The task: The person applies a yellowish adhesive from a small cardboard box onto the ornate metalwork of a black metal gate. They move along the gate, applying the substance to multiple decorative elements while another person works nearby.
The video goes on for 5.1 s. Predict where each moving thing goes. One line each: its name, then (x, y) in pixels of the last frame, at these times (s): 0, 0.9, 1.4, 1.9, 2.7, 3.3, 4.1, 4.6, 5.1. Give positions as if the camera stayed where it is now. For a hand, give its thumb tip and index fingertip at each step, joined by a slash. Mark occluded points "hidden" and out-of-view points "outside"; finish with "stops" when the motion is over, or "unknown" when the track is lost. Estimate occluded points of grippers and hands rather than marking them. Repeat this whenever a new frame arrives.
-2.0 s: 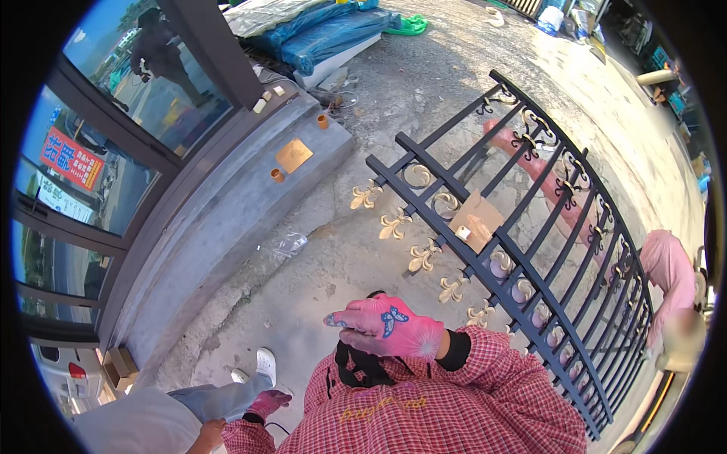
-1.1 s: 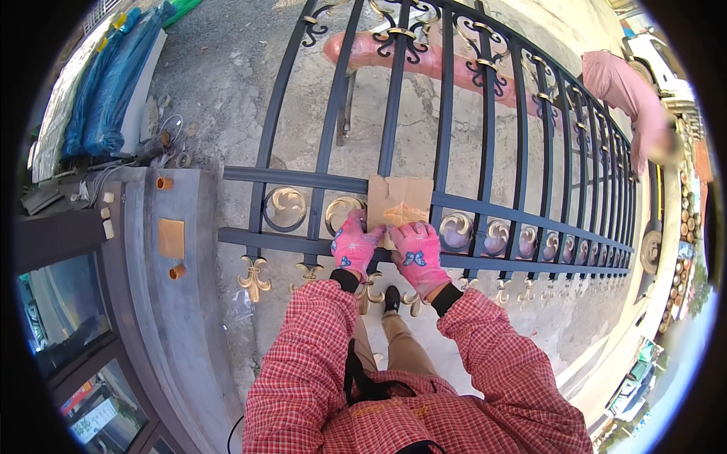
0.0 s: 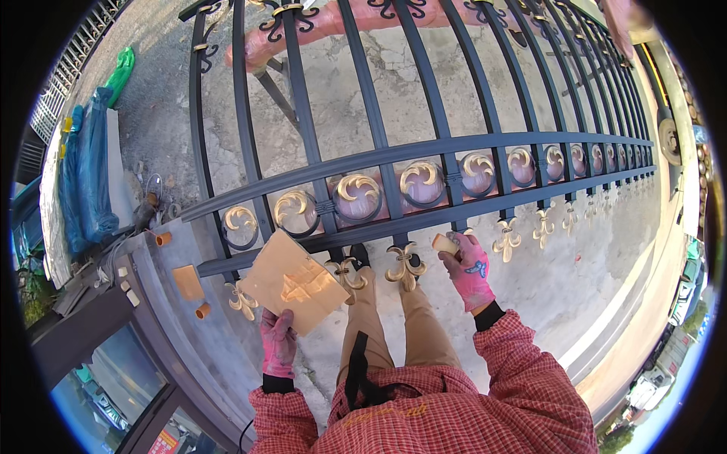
paint-smeared cardboard palette: (293, 283) (298, 271) (294, 273) (284, 283) (259, 300) (213, 289) (197, 290) (192, 297) (252, 328)
small paint sponge: (445, 244) (417, 177) (416, 173) (367, 184) (315, 203) (311, 200) (255, 217) (252, 231) (308, 307)
left hand: (286, 312)/(281, 297) (287, 306)/(285, 297) (286, 310)/(281, 295) (279, 315)/(276, 302) (263, 333)/(258, 317) (211, 320)/(212, 305) (197, 317)/(197, 304) (188, 318)/(194, 308) (225, 327)/(237, 306)
right hand: (440, 258)/(447, 240) (422, 188)/(419, 174) (420, 186)/(419, 169) (375, 195)/(374, 181) (319, 211)/(324, 194) (315, 199)/(325, 194) (262, 226)/(262, 212) (248, 237)/(257, 229) (307, 316)/(317, 295)

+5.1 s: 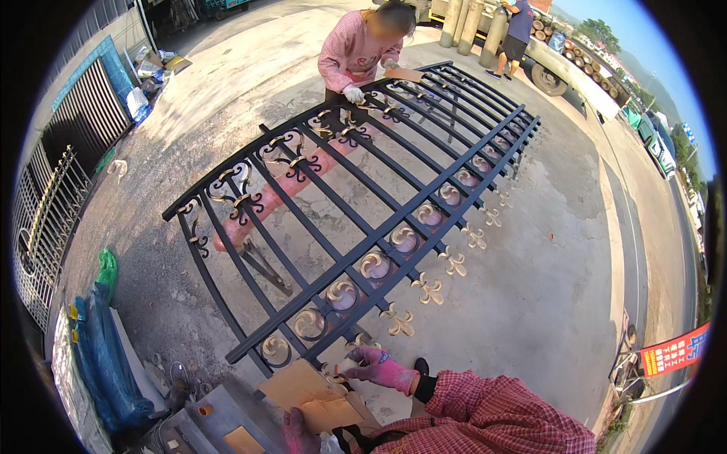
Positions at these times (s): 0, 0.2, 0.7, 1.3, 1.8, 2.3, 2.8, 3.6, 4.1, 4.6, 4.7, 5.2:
paint-smeared cardboard palette: (311, 397) (369, 367) (485, 295) (535, 220) (561, 194) (563, 170) (581, 155) (580, 124) (560, 105) (554, 123) (553, 127) (561, 126)
small paint sponge: (344, 367) (426, 346) (521, 303) (562, 245) (581, 209) (582, 184) hidden hidden hidden hidden hidden hidden
left hand: (292, 409)/(295, 396) (353, 387)/(353, 374) (476, 306)/(468, 300) (527, 222)/(520, 224) (557, 196)/(550, 195) (558, 168)/(553, 171) (574, 149)/(572, 157) (577, 122)/(576, 127) (558, 108)/(557, 110) (561, 126)/(556, 130) (561, 129)/(556, 133) (569, 124)/(564, 130)
right hand: (346, 372)/(346, 359) (427, 353)/(428, 340) (523, 308)/(523, 300) (564, 249)/(564, 245) (583, 212)/(583, 208) (584, 186)/(583, 185) (586, 166)/(584, 164) (579, 151)/(576, 147) (562, 110)/(558, 110) (520, 106)/(514, 104) (515, 105)/(508, 101) (496, 112)/(492, 115)

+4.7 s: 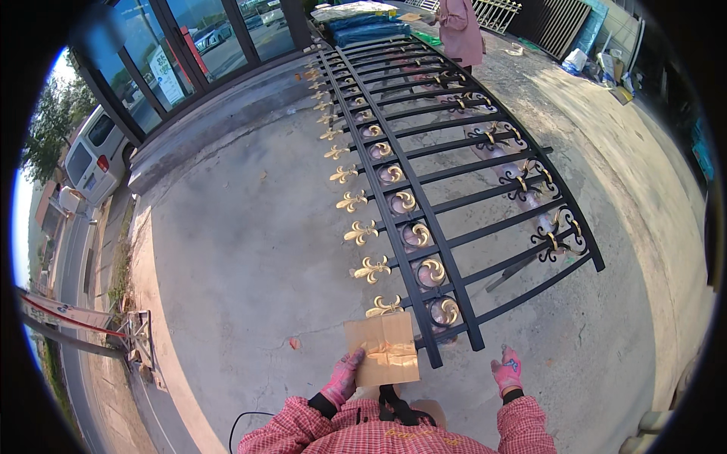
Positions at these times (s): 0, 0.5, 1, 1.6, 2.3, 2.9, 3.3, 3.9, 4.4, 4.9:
paint-smeared cardboard palette: (382, 348) (374, 391) (390, 436) (391, 432) (388, 414) (379, 407) (370, 402) (360, 421) (360, 426) (359, 413)
black ornate metal gate: (426, 136) (426, 136) (426, 136) (430, 156) (434, 150) (513, 113) (522, 141) (466, 168) (460, 165) (465, 171)
left hand: (359, 351)/(368, 351) (361, 409)/(362, 397) (395, 451)/(383, 443) (389, 450)/(387, 437) (386, 431)/(382, 418) (374, 423)/(372, 410) (363, 419)/(362, 406) (356, 439)/(352, 426) (371, 450)/(354, 444) (359, 440)/(354, 431)
right hand: (493, 364)/(504, 347) (492, 320)/(488, 309) (488, 321)/(486, 314) (488, 320)/(490, 312) (500, 344)/(505, 332) (612, 383)/(606, 359) (658, 331)/(651, 336) (561, 306)/(557, 312) (534, 304)/(531, 310) (538, 298)/(535, 305)

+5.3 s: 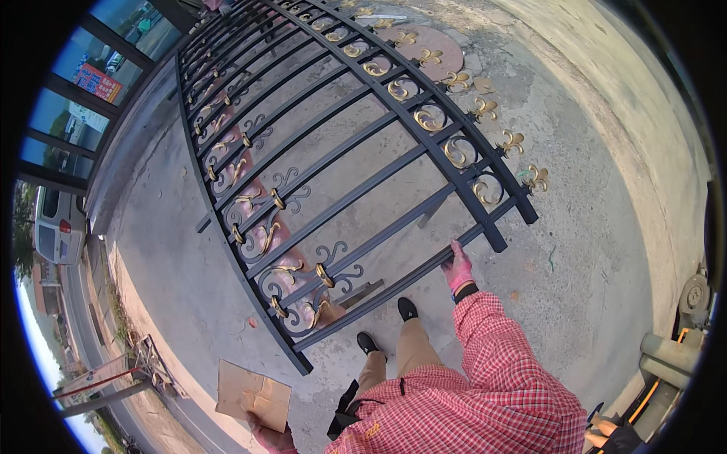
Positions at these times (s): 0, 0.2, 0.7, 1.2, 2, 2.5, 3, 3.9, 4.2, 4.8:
paint-smeared cardboard palette: (253, 396) (274, 381) (282, 411) (257, 410) (159, 355) (116, 277) (106, 173) (133, 92) (146, 75) (163, 72)
small paint sponge: hidden hidden hidden hidden (147, 313) (108, 220) (128, 140) (161, 72) (183, 58) hidden
black ornate metal gate: (307, 108) (193, 14) stops
left hand: (245, 410)/(251, 393) (258, 400)/(265, 384) (263, 422)/(277, 407) (234, 414)/(252, 403) (152, 366)/(160, 358) (110, 287)/(118, 280) (98, 180)/(109, 175) (126, 96)/(133, 96) (140, 78)/(145, 80) (156, 74)/(160, 76)
right hand: (453, 240)/(450, 243) (445, 278)/(448, 271) (276, 411)/(272, 406) (252, 386)/(249, 379) (149, 320)/(145, 298) (107, 223)/(109, 212) (116, 166)/(115, 176) (158, 75)/(162, 71) (181, 60)/(187, 54) (200, 56)/(203, 51)

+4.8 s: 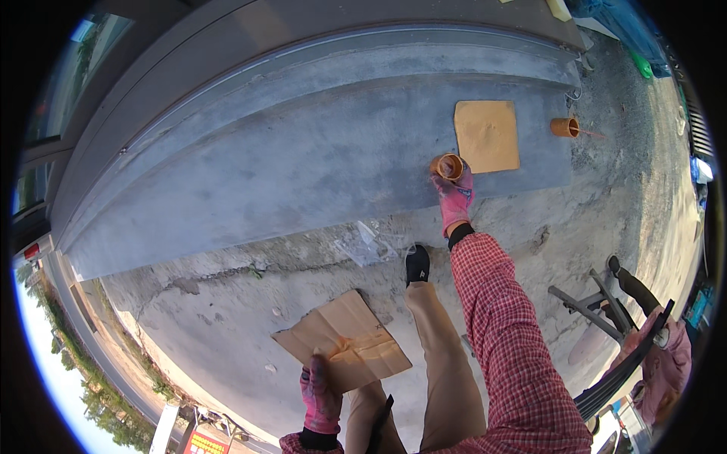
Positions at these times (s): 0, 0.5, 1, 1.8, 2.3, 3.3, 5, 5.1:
paint-smeared cardboard palette: (343, 342) (358, 302) (423, 266) (432, 264) (417, 264) (366, 262) (531, 449) (534, 448)
small orange paint cup: (448, 168) (474, 217) (489, 311) (461, 312) (470, 293) (444, 166) (457, 179) (457, 179)
left hand: (311, 361)/(320, 345) (323, 320)/(336, 310) (391, 283)/(395, 269) (401, 279)/(405, 265) (383, 277)/(391, 266) (332, 273)/(342, 269) outside/(527, 444) outside/(530, 443)
right hand: (436, 177)/(451, 159) (456, 227)/(481, 199) (484, 309)/(506, 268) (469, 306)/(487, 270) (475, 296)/(493, 254) (433, 181)/(454, 156) outside outside

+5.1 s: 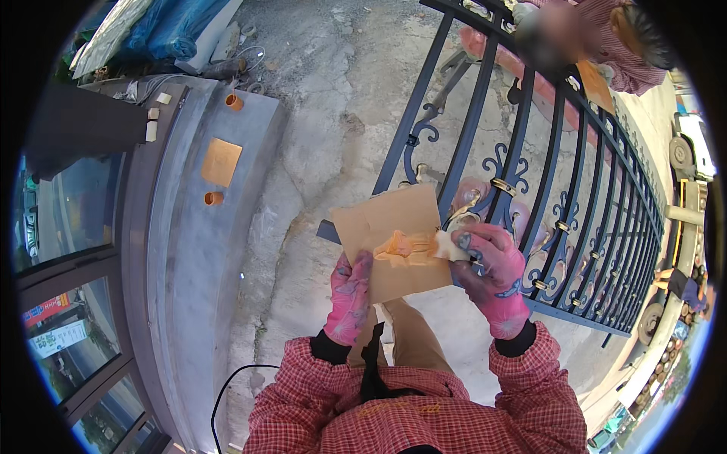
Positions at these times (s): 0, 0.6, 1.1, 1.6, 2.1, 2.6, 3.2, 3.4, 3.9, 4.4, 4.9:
paint-smeared cardboard palette: (391, 244) (337, 236) (334, 247) (338, 251) (341, 255) (338, 262) (345, 255) (359, 251) (400, 243) (393, 258) (384, 256)
small paint sponge: (450, 245) (437, 177) (433, 161) (430, 191) (426, 204) (417, 192) (439, 187) (455, 191) (442, 227) (471, 224) (477, 196)
left hand: (361, 262)/(364, 246) (315, 253)/(315, 243) (313, 263)/(312, 255) (317, 267)/(316, 257) (321, 274)/(319, 265) (318, 284)/(319, 275) (326, 274)/(327, 268) (340, 271)/(339, 263) (378, 261)/(376, 251) (370, 272)/(368, 262) (363, 272)/(361, 261)
right hand: (457, 261)/(462, 236) (450, 190)/(443, 168) (443, 172)/(432, 159) (441, 195)/(434, 184) (431, 203)/(431, 200) (422, 202)/(419, 197) (447, 199)/(440, 187) (469, 202)/(462, 182) (451, 243)/(441, 225) (479, 236)/(477, 219) (489, 199)/(481, 188)

